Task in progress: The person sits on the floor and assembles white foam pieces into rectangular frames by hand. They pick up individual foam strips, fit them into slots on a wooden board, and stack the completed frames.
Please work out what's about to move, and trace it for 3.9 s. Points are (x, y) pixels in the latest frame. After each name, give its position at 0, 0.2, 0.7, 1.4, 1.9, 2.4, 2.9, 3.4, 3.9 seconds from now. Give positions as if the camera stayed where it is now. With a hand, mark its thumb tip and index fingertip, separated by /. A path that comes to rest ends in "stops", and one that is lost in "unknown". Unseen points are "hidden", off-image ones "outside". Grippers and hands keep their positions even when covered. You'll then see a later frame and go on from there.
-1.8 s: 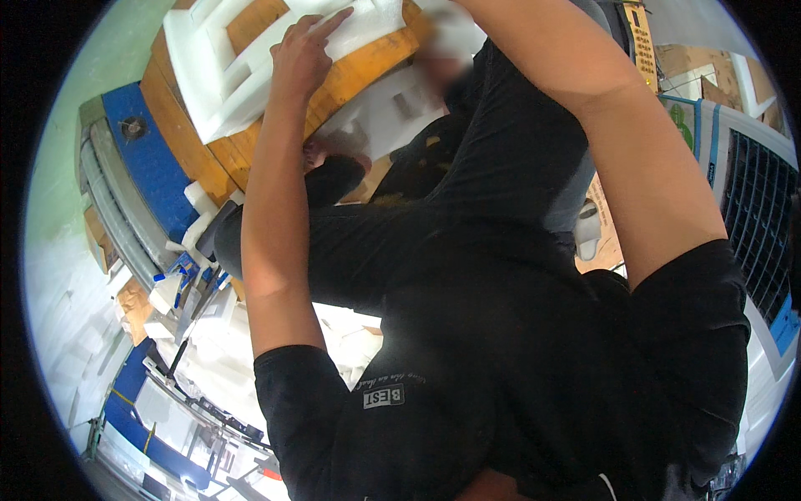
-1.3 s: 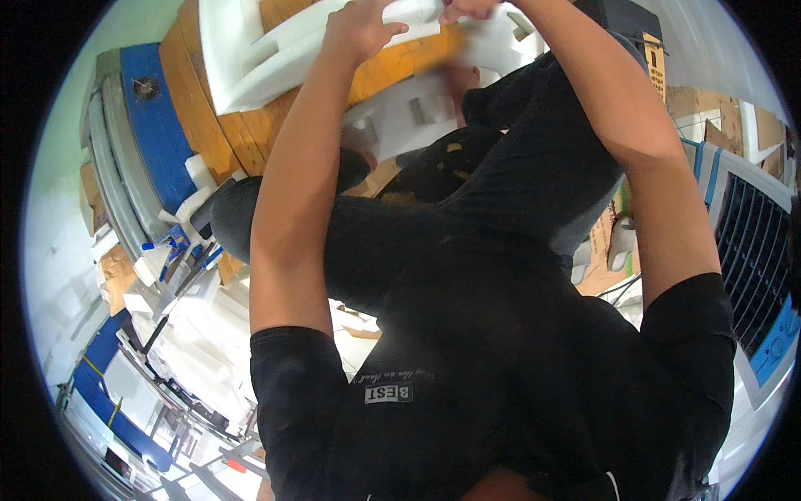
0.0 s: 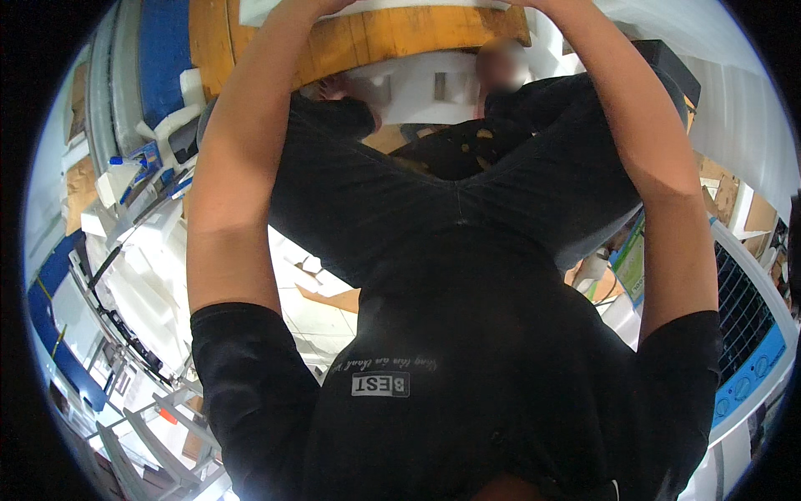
long white foam strip: (376, 4) (380, 1) outside outside outside outside outside outside outside
left hand: outside outside outside outside/(228, 2) outside/(247, 4) outside/(243, 3) outside/(273, 1) outside/(261, 4) outside
right hand: outside outside outside outside outside outside (329, 5)/outside outside outside

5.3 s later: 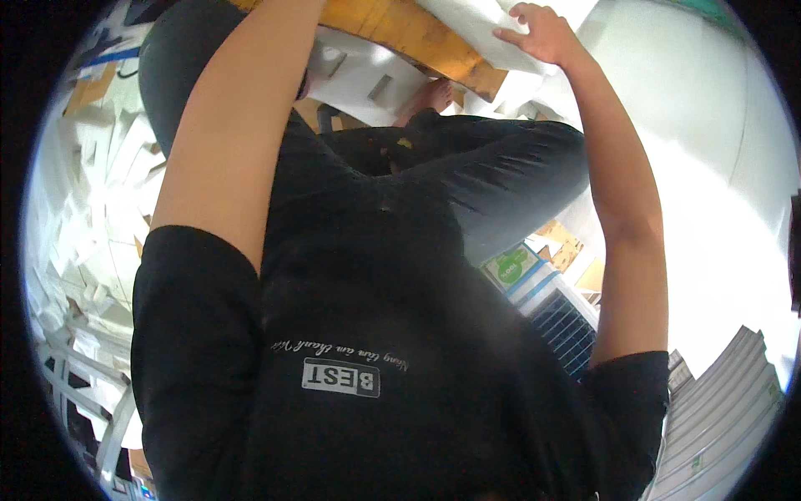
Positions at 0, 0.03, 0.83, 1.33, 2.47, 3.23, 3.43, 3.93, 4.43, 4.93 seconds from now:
white foam frame with cut-outs: (532, 25) (532, 25) outside outside outside outside outside outside outside outside
long white foam strip: (482, 25) (487, 24) outside outside (400, 54) hidden hidden outside outside outside
long white foam strip: hidden hidden hidden hidden (638, 8) (643, 35) (642, 38) (679, 43) outside hidden
left hand: outside outside outside outside (505, 6)/outside outside outside (403, 13)/outside outside unknown
right hand: (505, 33)/(518, 9) (510, 35)/(525, 14) (571, 65)/(537, 54) (526, 39)/(533, 52) (653, 9)/(649, 12) (670, 43)/(664, 50) (667, 46)/(664, 52) (648, 31)/(657, 26) outside unknown

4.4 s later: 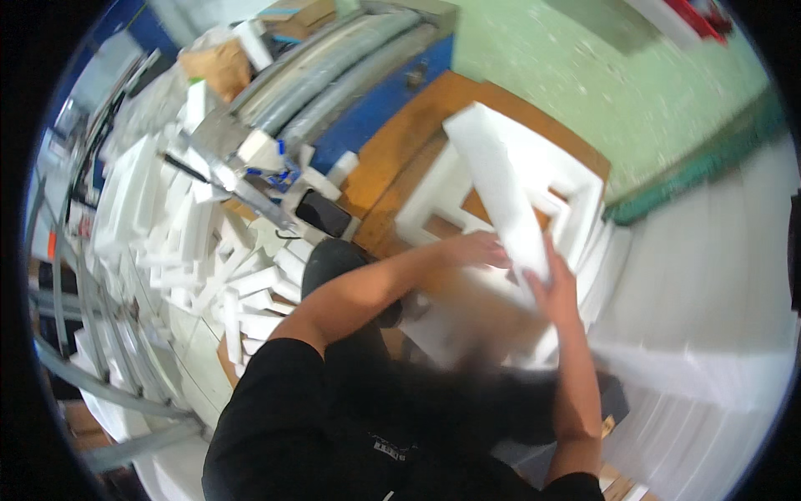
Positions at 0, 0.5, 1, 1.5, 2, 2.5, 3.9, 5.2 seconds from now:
long white foam strip: (501, 188) (387, 101) (331, 82) (311, 63) (309, 55) (354, 52) (338, 4) (459, 122)
left hand: (510, 264)/(516, 242) (434, 135)/(443, 138) (386, 126)/(399, 126) (379, 131)/(398, 135) (426, 141)/(426, 133) (507, 221)/(509, 212) (502, 223)/(508, 212) (371, 102)/(396, 91)
right hand: (534, 268)/(556, 231) (453, 149)/(428, 106) (372, 106)/(350, 76) (323, 67)/(312, 44) (302, 40)/(308, 20) (387, 61)/(383, 41) (319, 55)/(334, 40) (538, 166)/(506, 157)

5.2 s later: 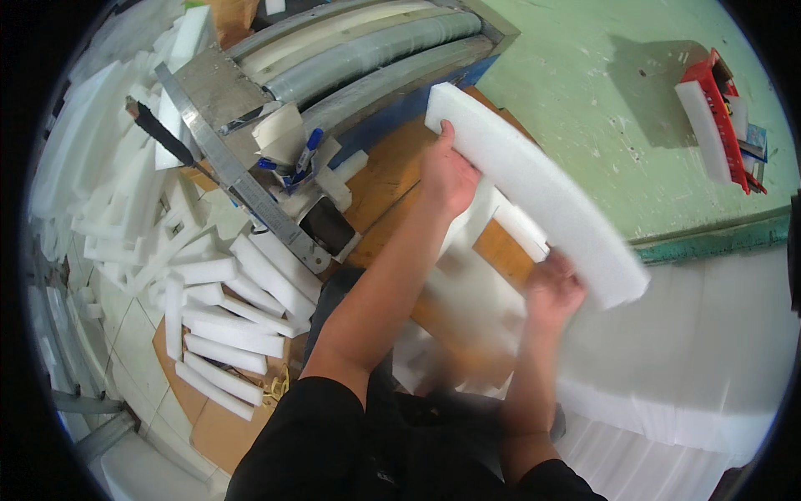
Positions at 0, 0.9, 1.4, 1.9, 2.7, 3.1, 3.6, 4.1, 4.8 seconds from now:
white foam frame with cut-outs: (494, 263) (494, 263) (494, 263) (512, 258) (531, 280) (519, 274) (530, 311) stops
long white foam strip: (541, 190) (370, 8) (450, 23) (602, 237) (573, 310) (559, 298) (512, 311) (488, 304) (490, 299)
left hand: (445, 120)/(468, 115) (396, 132)/(384, 137) (456, 187)/(435, 165) (437, 257)/(440, 226) (484, 254)/(490, 227) (473, 247)/(478, 231) (453, 243)/(445, 233) (450, 237)/(440, 236) (459, 244)/(440, 228)
right hand: (592, 256)/(574, 243) (362, 16)/(390, 6) (457, 23)/(436, 28) (577, 286)/(586, 266) (557, 370)/(556, 342) (548, 356)/(547, 332) (542, 358)/(551, 339) (525, 351)/(531, 330) (527, 340)/(531, 320)

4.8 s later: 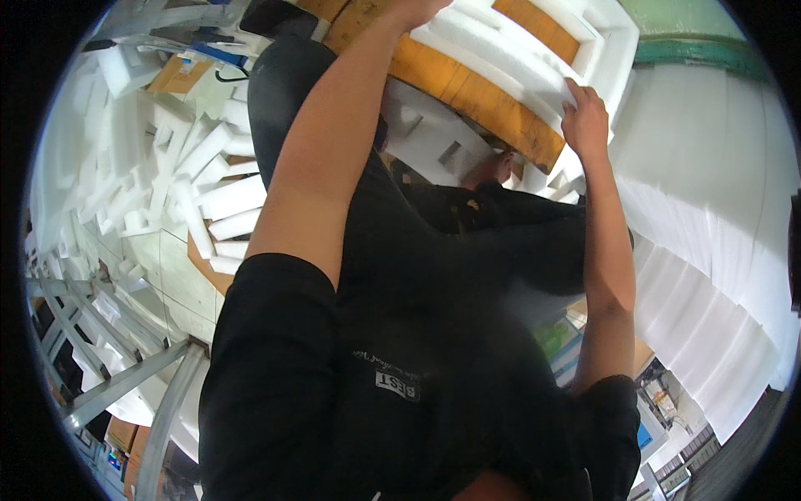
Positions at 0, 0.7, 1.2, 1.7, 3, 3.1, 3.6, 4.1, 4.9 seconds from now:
long white foam strip: (507, 56) (500, 53) (493, 66) (524, 80) (513, 70) (510, 67) (527, 78) (521, 77) (535, 106)
left hand: (448, 3)/outside (456, 17)/outside (549, 111)/(584, 113) (549, 92)/(583, 105) (543, 91)/(571, 102) (541, 91)/(570, 101) (535, 87)/(568, 77) (502, 65)/(517, 47) (506, 61)/(519, 53)
right hand: (566, 104)/(565, 78) (556, 99)/(556, 74) (598, 99)/(610, 92) (593, 97)/(601, 89) (596, 101)/(605, 88) (594, 99)/(603, 88) (601, 102)/(613, 95) (560, 111)/(570, 97) (553, 108)/(560, 82)

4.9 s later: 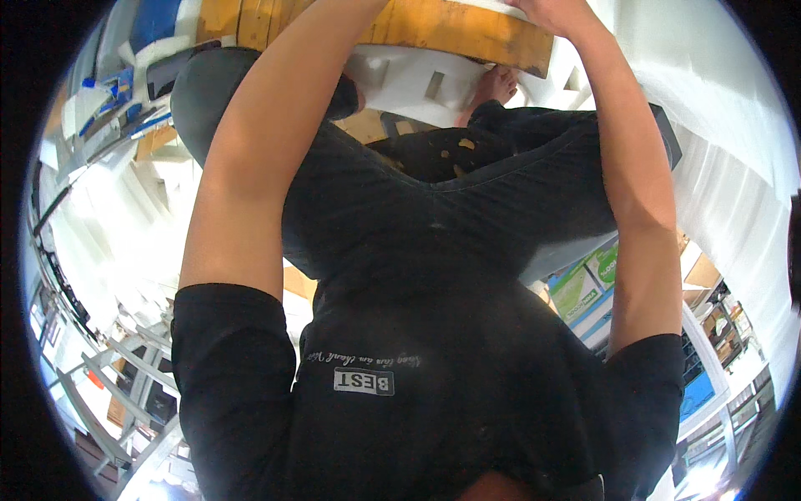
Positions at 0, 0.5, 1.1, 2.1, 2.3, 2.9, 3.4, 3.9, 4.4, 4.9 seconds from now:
long white foam strip: (494, 5) outside outside outside outside outside stops

